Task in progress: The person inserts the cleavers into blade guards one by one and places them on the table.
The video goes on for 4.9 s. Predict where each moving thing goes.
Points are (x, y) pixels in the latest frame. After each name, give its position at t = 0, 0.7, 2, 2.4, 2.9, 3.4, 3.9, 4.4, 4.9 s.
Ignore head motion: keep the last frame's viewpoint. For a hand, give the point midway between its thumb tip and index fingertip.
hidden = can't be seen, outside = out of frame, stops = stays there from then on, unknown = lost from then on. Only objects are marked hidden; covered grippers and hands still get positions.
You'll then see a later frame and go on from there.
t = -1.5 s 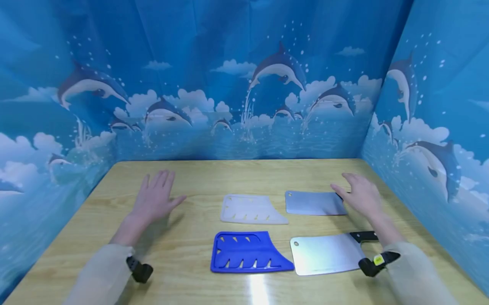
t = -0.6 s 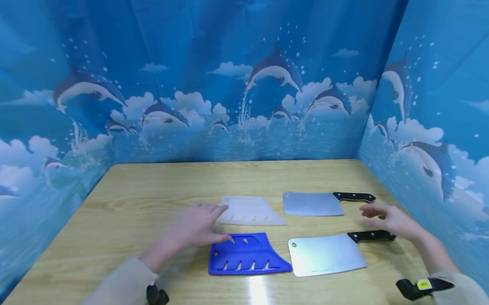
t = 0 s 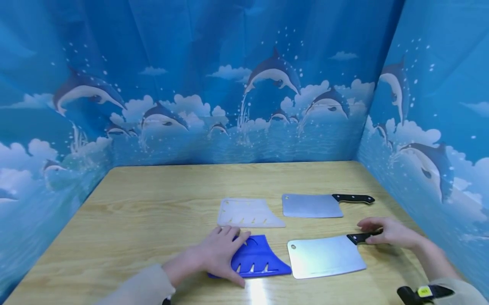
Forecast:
blue plastic blade guard: (248, 256) (245, 257) (228, 235) (225, 235) (226, 236) (227, 235) (226, 236) (223, 239) (223, 242)
black-handled steel cleaver: (337, 254) (337, 254) (314, 227) (301, 217) (293, 214) (293, 214) (294, 216) (296, 238) (294, 243)
left hand: (247, 257) (244, 257) (224, 235) (221, 235) (222, 235) (224, 235) (223, 235) (220, 237) (219, 241)
right hand: (361, 234) (358, 239) (338, 225) (326, 215) (318, 211) (319, 211) (319, 213) (321, 228) (318, 231)

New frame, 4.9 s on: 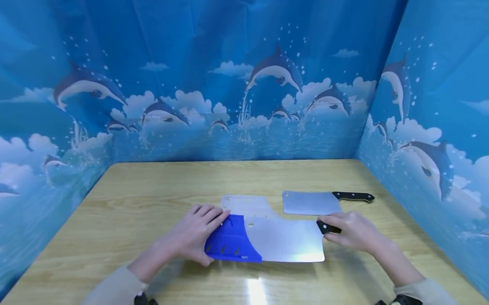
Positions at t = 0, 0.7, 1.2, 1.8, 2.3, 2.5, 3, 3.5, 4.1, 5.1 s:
blue plastic blade guard: (225, 238) (227, 242) (227, 251) (225, 242) (227, 238) (226, 236) (246, 231) (256, 237) (274, 242) (275, 248)
black-handled steel cleaver: (296, 240) (294, 243) (292, 252) (288, 246) (285, 241) (280, 238) (260, 230) (272, 235) (291, 240) (294, 245)
left hand: (221, 238) (222, 243) (227, 248) (224, 241) (224, 236) (226, 233) (245, 230) (252, 239) (262, 242) (264, 248)
right hand: (320, 228) (316, 229) (312, 235) (311, 233) (308, 230) (303, 226) (277, 223) (288, 226) (314, 234) (316, 235)

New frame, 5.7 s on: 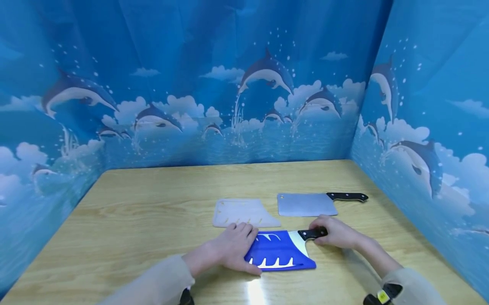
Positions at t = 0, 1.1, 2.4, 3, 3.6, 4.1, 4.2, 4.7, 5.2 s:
translucent white blade guard: (242, 213) (242, 213) (232, 213) (209, 207) (215, 217) (219, 225) stops
black-handled steel cleaver: (317, 204) (317, 204) (317, 204) (313, 204) (301, 207) (291, 211) (290, 210) (290, 208) (286, 213)
left hand: (259, 250) (231, 211) (222, 212) (199, 209) (205, 219) (211, 225) stops
right hand: (310, 236) (339, 195) (335, 199) (335, 204) (324, 206) (317, 208) (317, 207) (317, 205) (310, 209)

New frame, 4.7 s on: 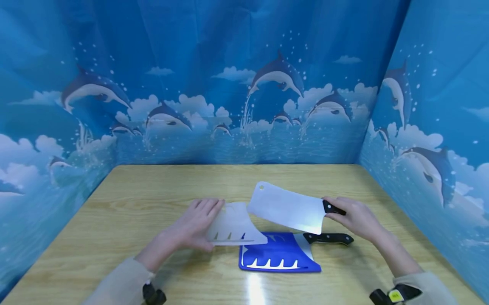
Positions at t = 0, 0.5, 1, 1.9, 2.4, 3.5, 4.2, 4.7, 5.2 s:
translucent white blade guard: (229, 225) (230, 225) (225, 231) (226, 241) (225, 240) (234, 238) (245, 236) (248, 236) (259, 228)
black-handled steel cleaver: (299, 209) (295, 214) (291, 233) (289, 246) (288, 246) (272, 241) (262, 236) (265, 236) (277, 228)
left hand: (218, 224) (218, 226) (214, 231) (215, 239) (217, 238) (225, 236) (238, 235) (241, 237) (240, 224)
right hand: (325, 208) (318, 211) (317, 226) (313, 234) (311, 234) (294, 232) (278, 228) (281, 227) (294, 222)

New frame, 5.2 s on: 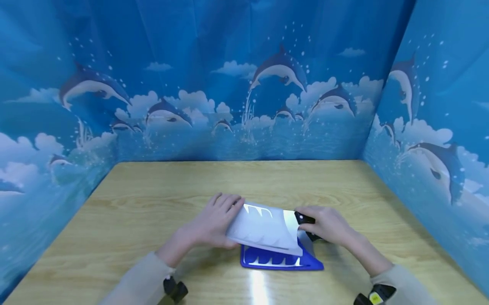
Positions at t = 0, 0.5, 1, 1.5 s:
translucent white blade guard: (261, 226) (273, 212) (278, 201) (277, 203)
black-handled steel cleaver: (280, 226) (291, 211) (295, 199) (293, 202)
left hand: (241, 222) (254, 208) (261, 198) (262, 201)
right hand: (296, 220) (311, 205) (327, 193) (331, 198)

